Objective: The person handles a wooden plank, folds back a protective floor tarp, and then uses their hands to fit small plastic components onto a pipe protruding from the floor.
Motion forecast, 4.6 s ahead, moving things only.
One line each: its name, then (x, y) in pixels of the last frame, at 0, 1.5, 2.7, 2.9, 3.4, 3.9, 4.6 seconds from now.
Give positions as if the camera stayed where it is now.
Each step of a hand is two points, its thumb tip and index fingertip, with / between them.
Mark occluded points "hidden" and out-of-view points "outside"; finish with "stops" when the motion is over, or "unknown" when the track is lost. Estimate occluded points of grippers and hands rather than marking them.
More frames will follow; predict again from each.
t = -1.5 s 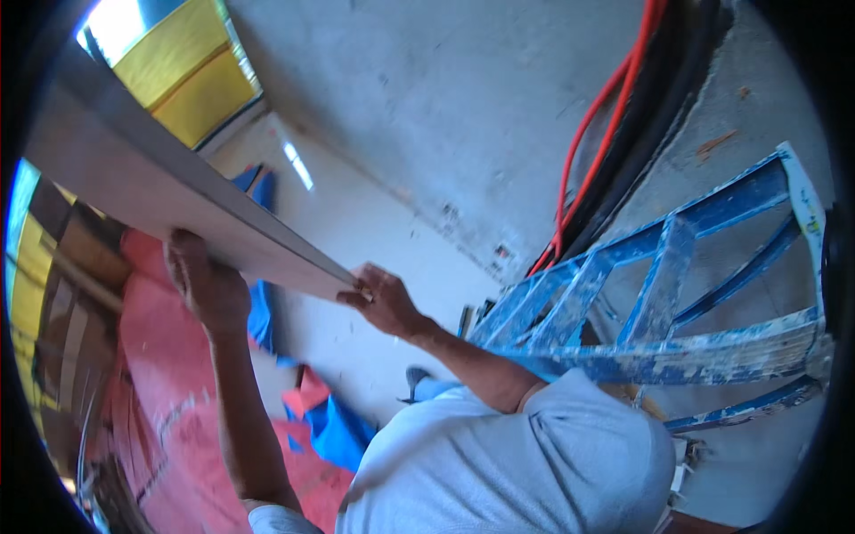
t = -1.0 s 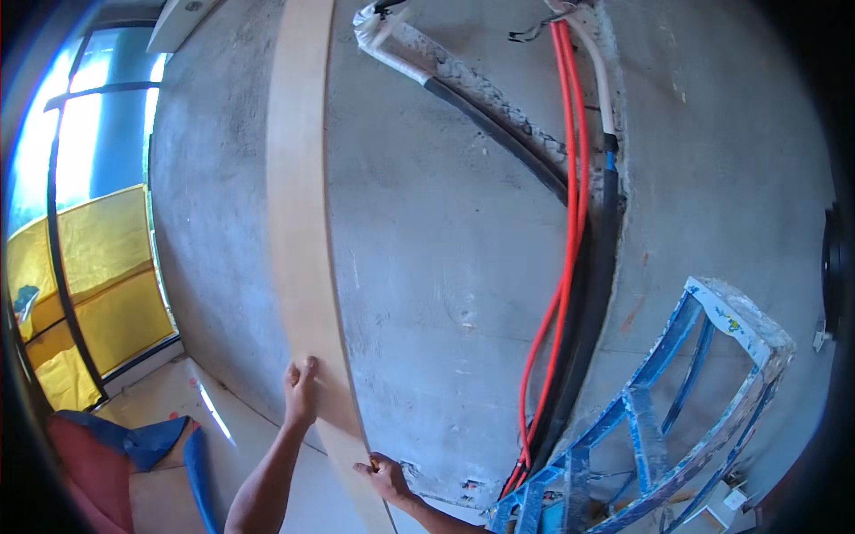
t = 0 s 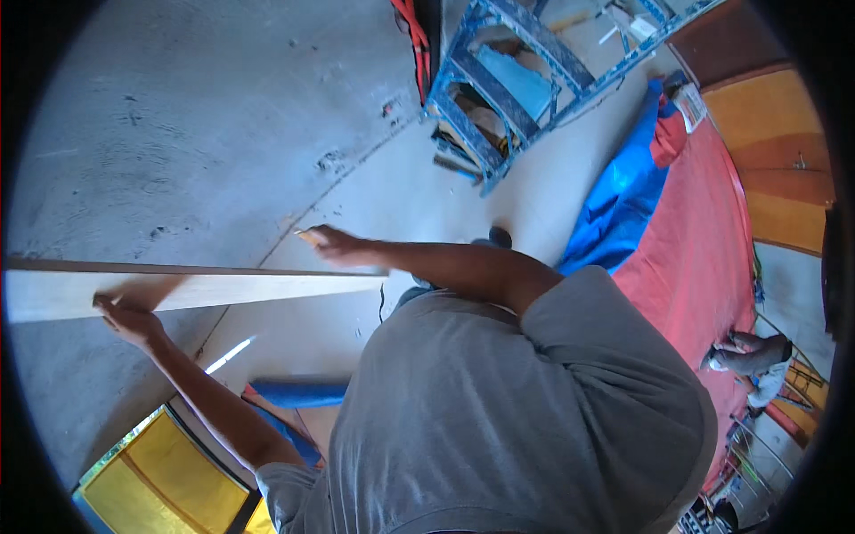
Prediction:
long wooden plank: (107, 291) (212, 396) (212, 396) (212, 396) (212, 396) hidden hidden
yellow pencil: (306, 236) (455, 309) (516, 96) (520, 100) (521, 96) (513, 96) (492, 71)
left hand: (96, 298)/(103, 284) (444, 320)/(440, 321) (510, 96)/(506, 91) (513, 101)/(508, 96) (511, 98)/(504, 94) (512, 96)/(509, 87) (490, 74)/(490, 61)
right hand: (311, 248)/(300, 232) (491, 297)/(495, 301) unknown

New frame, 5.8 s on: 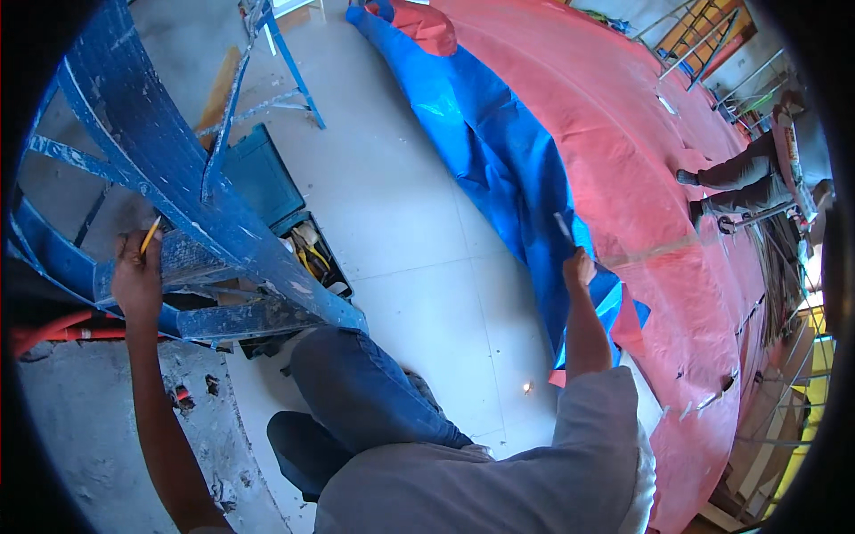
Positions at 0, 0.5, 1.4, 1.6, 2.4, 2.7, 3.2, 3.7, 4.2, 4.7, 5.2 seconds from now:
yellow pencil: (150, 235) (156, 228) (135, 248) (136, 251) (158, 237) (151, 237) (123, 237) (362, 358) (338, 333) (335, 333) (309, 329)
black-handled chisel: (570, 239) (404, 345) hidden hidden hidden hidden hidden hidden (521, 407) (556, 433) (501, 483)
red and blue tarp: (608, 187) (566, 229) (543, 219) (516, 229) (521, 195) (525, 201) (511, 287) (520, 342) (531, 328) (558, 317) (532, 343)
left hand: (152, 232)/(145, 231) (159, 225)/(152, 223) (135, 251)/(128, 252) (138, 249)/(132, 248) (159, 230)/(150, 236) (161, 235)/(155, 236) (145, 234)/(136, 219) (370, 365)/(371, 361) (358, 352)/(355, 335) (347, 348)/(347, 334) (329, 353)/(331, 338)
right hand: (568, 250)/(569, 252) (410, 343)/(408, 341) (428, 279)/(426, 281) (355, 336)/(359, 334) (374, 352)/(375, 350) (374, 328)/(372, 327) (371, 336)/(366, 335) (388, 358)/(383, 354) (525, 408)/(532, 406) (553, 434)/(554, 435) (497, 482)/(493, 481)

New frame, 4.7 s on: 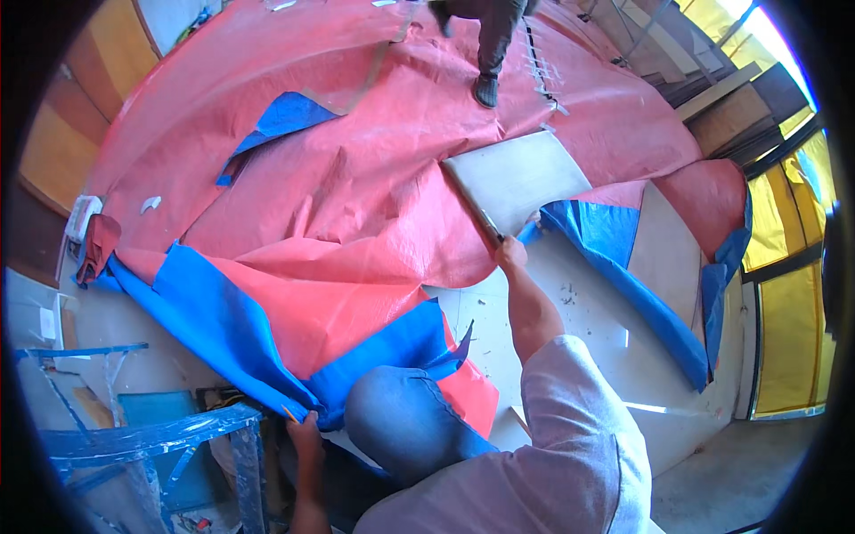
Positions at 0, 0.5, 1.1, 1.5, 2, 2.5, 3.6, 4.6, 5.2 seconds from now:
yellow pencil: (293, 415) (268, 437) (263, 442) (265, 445) (276, 446) (272, 473) (274, 482) stops
black-handled chisel: (497, 236) (531, 311) (557, 313) (541, 280) (529, 311) (528, 325) (520, 334) (525, 337) (518, 337)
red and blue tarp: (347, 200) (352, 240) (379, 227) (361, 232) (330, 210) (333, 225) (364, 256) (364, 225) (369, 223)
left hand: (309, 411)/(300, 405) (295, 431)/(286, 422) (291, 438)/(281, 427) (287, 441)/(280, 431) (297, 444)/(295, 447) (290, 464)/(285, 461) (297, 478)/(292, 475) stops
right hand: (496, 240)/(500, 239) (527, 316)/(525, 318) (552, 303)/(550, 311) (533, 261)/(533, 279) (519, 312)/(521, 311) (519, 321)/(523, 326) (511, 329)/(511, 336) (511, 338)/(508, 342) (509, 338)/(510, 341)

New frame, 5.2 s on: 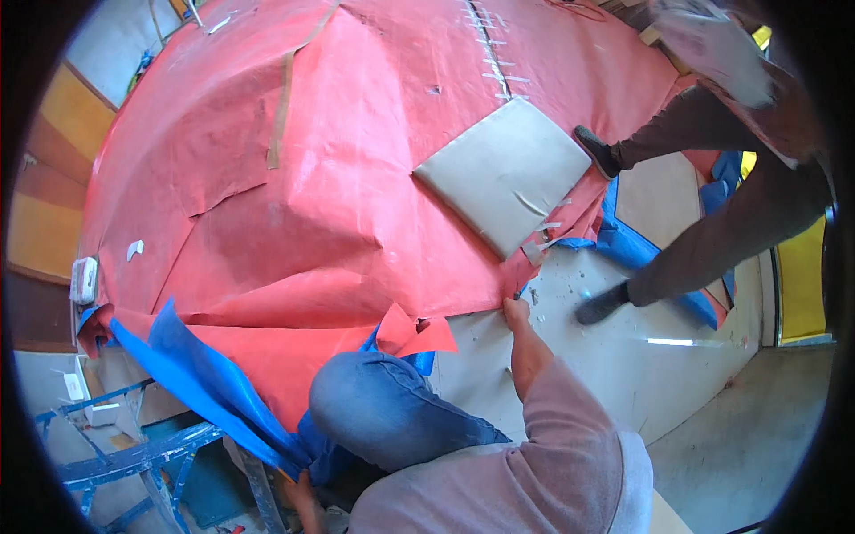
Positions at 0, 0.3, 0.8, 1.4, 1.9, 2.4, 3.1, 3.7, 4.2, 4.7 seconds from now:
yellow pencil: (285, 477) (285, 480) (287, 482) (308, 469) (310, 452) (310, 412) (248, 322) (142, 508) (169, 499) hidden
black-handled chisel: (516, 296) (513, 298) (512, 295) (524, 296) (536, 297) (425, 286) (387, 195) (241, 352) (249, 343) (251, 351)
red and blue tarp: (321, 214) (325, 219) (312, 223) (302, 224) (263, 248) (264, 228) (332, 72) stops
left hand: (304, 468)/(299, 463) (305, 468)/(299, 459) (305, 473)/(300, 465) (318, 463)/(319, 463) (317, 452)/(310, 454) (313, 417)/(305, 417) (256, 329)/(258, 319) (142, 513)/(136, 509) (168, 504)/(165, 503) (183, 513)/(182, 515)
right hand: (506, 299)/(508, 302) (510, 297)/(511, 301) (502, 295)/(506, 298) (520, 288)/(522, 292) (523, 294)/(523, 299) (414, 296)/(419, 296) (357, 224)/(358, 206) (238, 348)/(231, 355) (242, 342)/(233, 348) (235, 340)/(232, 342)

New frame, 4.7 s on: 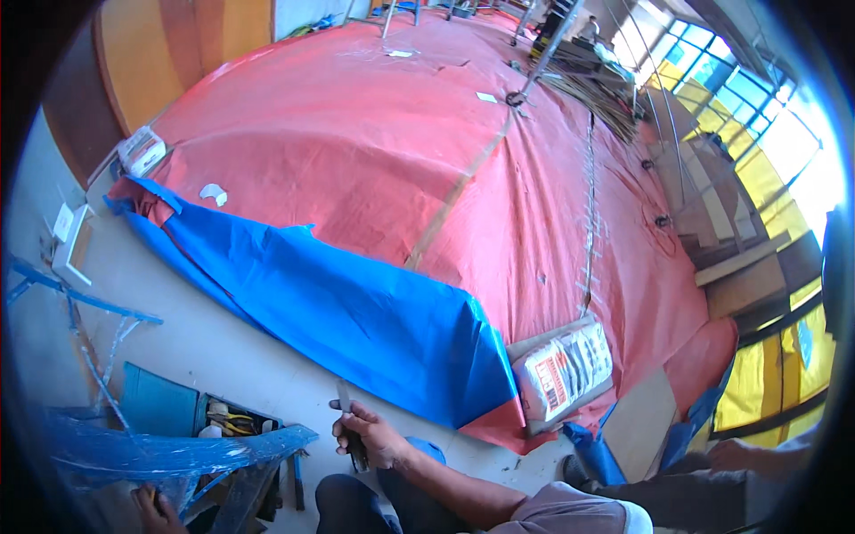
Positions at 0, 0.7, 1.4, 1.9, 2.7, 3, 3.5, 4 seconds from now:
black-handled chisel: (351, 427) (461, 488) hidden hidden hidden hidden hidden hidden
left hand: (160, 497)/(150, 493) (229, 517)/(220, 506) unknown
right hand: (342, 413)/(330, 408) (443, 453)/(434, 462) unknown

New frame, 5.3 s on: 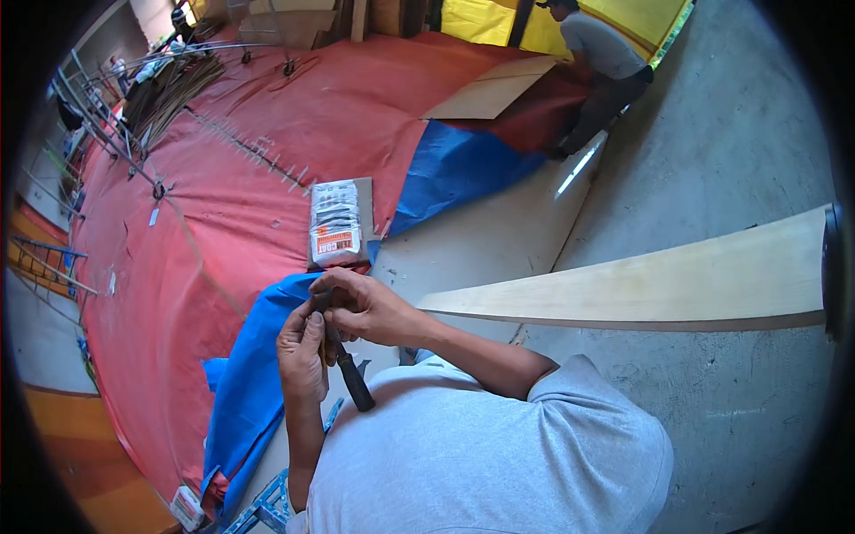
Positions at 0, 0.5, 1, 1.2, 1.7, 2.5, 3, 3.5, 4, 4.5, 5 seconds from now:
yellow pencil: (325, 350) (353, 345) (362, 295) (365, 277) hidden hidden hidden (564, 104) (571, 77) (569, 62) (567, 60)
black-handled chisel: (345, 359) (371, 360) (366, 310) (378, 291) (358, 222) (412, 144) (507, 131) (564, 119) (575, 90) (575, 65) (576, 66)
left hand: (313, 310)/(323, 294) (352, 310)/(363, 297) (355, 264)/(364, 254) (371, 244)/(381, 238) (369, 182)/(382, 183) (425, 121)/(434, 125) (527, 112)/(531, 122) (574, 103)/(570, 113) (581, 78)/(578, 83) (577, 63)/(575, 64) (571, 58)/(571, 59)
right hand: (326, 313)/(311, 291) (362, 314)/(352, 292) (365, 263)/(359, 247) (380, 243)/(376, 231) (376, 183)/(378, 172) (433, 118)/(435, 114) (529, 117)/(532, 116) (582, 110)/(585, 109) (585, 81)/(585, 80) (575, 58)/(571, 58) (568, 51)/(565, 50)

